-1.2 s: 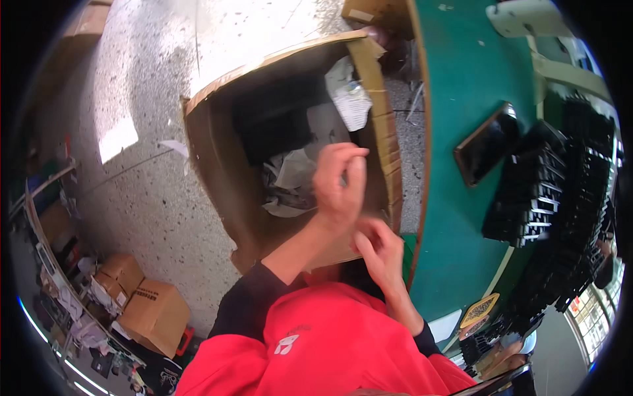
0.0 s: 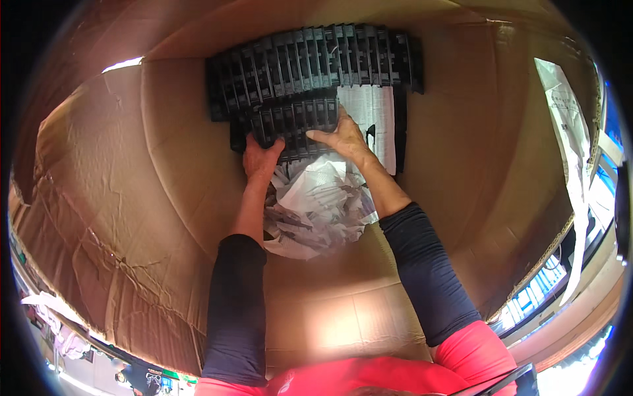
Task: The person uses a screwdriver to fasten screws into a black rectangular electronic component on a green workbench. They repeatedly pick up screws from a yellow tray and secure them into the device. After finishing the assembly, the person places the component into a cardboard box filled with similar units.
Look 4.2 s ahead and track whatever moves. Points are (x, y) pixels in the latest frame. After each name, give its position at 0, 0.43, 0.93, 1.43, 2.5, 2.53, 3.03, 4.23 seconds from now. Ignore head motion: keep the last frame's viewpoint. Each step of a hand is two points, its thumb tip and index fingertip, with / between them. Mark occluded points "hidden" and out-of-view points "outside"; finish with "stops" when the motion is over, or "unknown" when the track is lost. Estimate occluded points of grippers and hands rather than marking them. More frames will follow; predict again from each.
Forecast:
stack of black plastic components: (294, 125) (293, 124) (314, 169) outside (537, 385) (538, 382) (544, 367) hidden
small scrap of white paper: hidden hidden hidden hidden (555, 368) (555, 368) (555, 368) (460, 382)
left hand: (281, 142)/(255, 131) (283, 144)/(265, 128) (305, 201)/(281, 175) outside (537, 375)/(556, 345) (539, 371)/(557, 342) (571, 364)/(577, 358) (437, 343)/(437, 334)
right hand: (310, 135)/(330, 109) (317, 136)/(333, 114) (343, 178)/(350, 146) outside/(471, 353) (514, 381)/(514, 368) (516, 377)/(515, 365) (523, 376)/(516, 360) outside/(474, 394)

